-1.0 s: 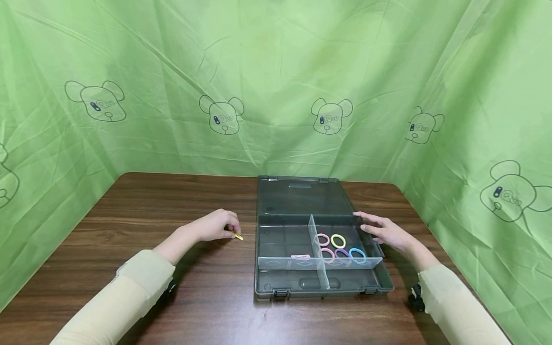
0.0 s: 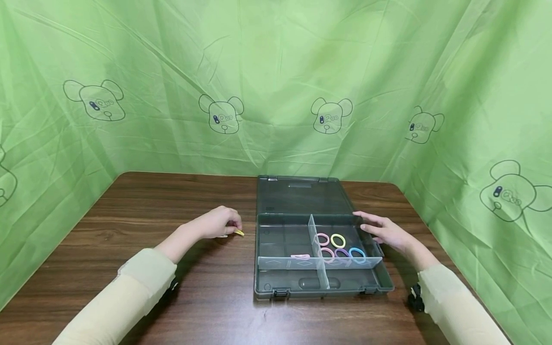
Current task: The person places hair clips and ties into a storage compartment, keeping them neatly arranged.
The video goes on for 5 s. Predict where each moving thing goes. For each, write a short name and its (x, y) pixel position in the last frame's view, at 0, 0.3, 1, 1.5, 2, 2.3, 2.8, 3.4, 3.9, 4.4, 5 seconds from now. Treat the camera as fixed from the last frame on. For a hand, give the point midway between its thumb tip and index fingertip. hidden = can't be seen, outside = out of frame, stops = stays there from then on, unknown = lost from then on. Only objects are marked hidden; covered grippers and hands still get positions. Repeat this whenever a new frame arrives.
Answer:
yellow hair clip: (239, 233) (240, 230) (248, 225) (261, 220) (277, 219) (285, 221) (296, 230) (301, 241) (299, 248) stops
left hand: (235, 232) (236, 230) (242, 224) (258, 219) (274, 219) (282, 221) (295, 230) (301, 242) (300, 249) (300, 249) (294, 241)

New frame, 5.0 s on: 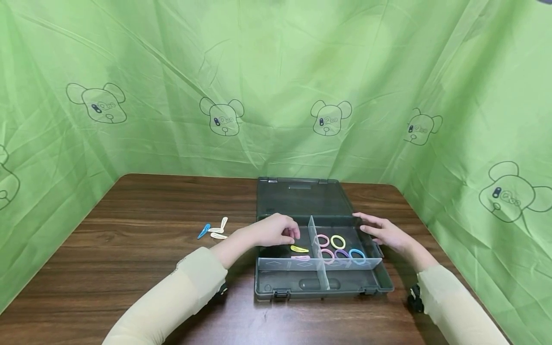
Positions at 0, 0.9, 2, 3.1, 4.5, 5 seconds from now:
left hand: (294, 242) (275, 236) (224, 239) (221, 238) (218, 239) (222, 233)

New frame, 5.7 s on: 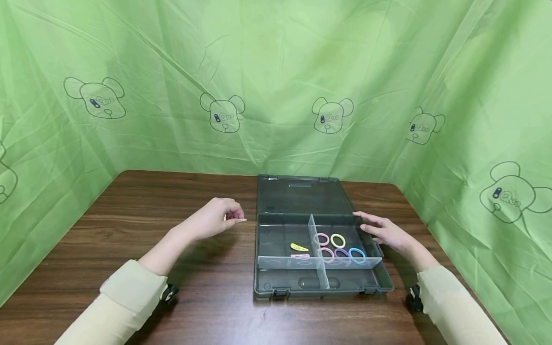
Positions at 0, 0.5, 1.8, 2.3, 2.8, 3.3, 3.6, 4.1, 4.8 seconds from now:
white hair clip: (241, 220) (257, 213) (293, 223) (300, 234) stops
left hand: (238, 222) (254, 214) (292, 224) (301, 236) (301, 241) (300, 241) (299, 240) (298, 239) (285, 236)

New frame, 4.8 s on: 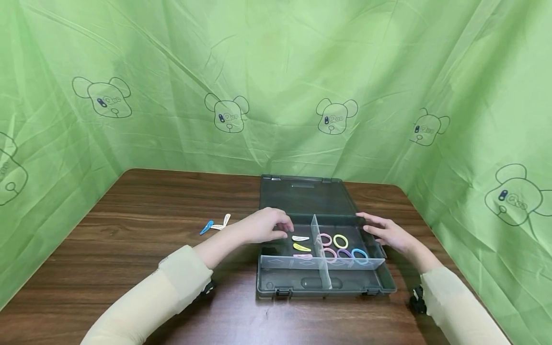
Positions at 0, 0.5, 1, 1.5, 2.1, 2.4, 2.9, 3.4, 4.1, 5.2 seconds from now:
pale cream hair clip: (219, 227) (219, 227) (219, 227) (219, 227) (219, 227) (219, 227) (221, 227) (222, 228) (224, 227) (237, 219)
left hand: (288, 236) (270, 230) (247, 221) (225, 219) (215, 224) (216, 228) (217, 229) (216, 230) (220, 227) (235, 220)

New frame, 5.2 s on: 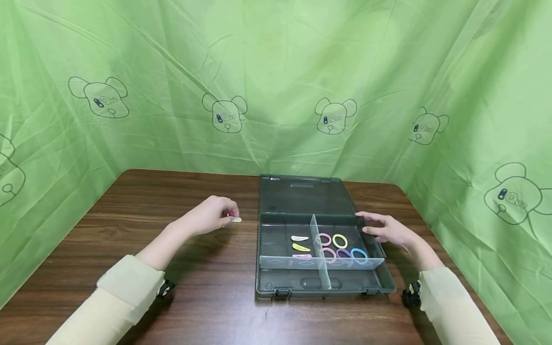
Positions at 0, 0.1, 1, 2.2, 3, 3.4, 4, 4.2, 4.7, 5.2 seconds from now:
pale cream hair clip: (235, 219) (238, 219) (274, 228) (276, 251) (276, 255) stops
left hand: (233, 220) (235, 219) (271, 228) (278, 252) (275, 255) (276, 254) (272, 243) (265, 235) (240, 224) (215, 220)

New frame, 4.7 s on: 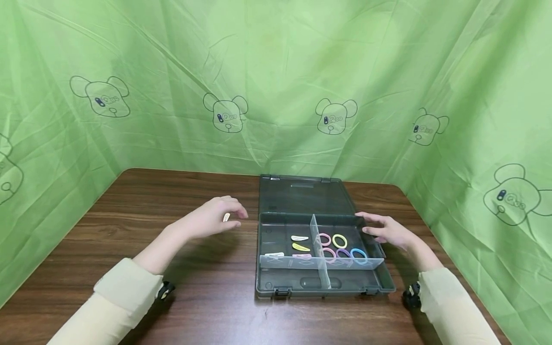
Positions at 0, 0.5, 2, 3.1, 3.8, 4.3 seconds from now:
blue hair clip: (205, 226) (205, 226) (208, 225) (209, 226) (214, 223) (227, 217)
left hand: (241, 223) (216, 219) (206, 227) (204, 228) (210, 226) (222, 219)

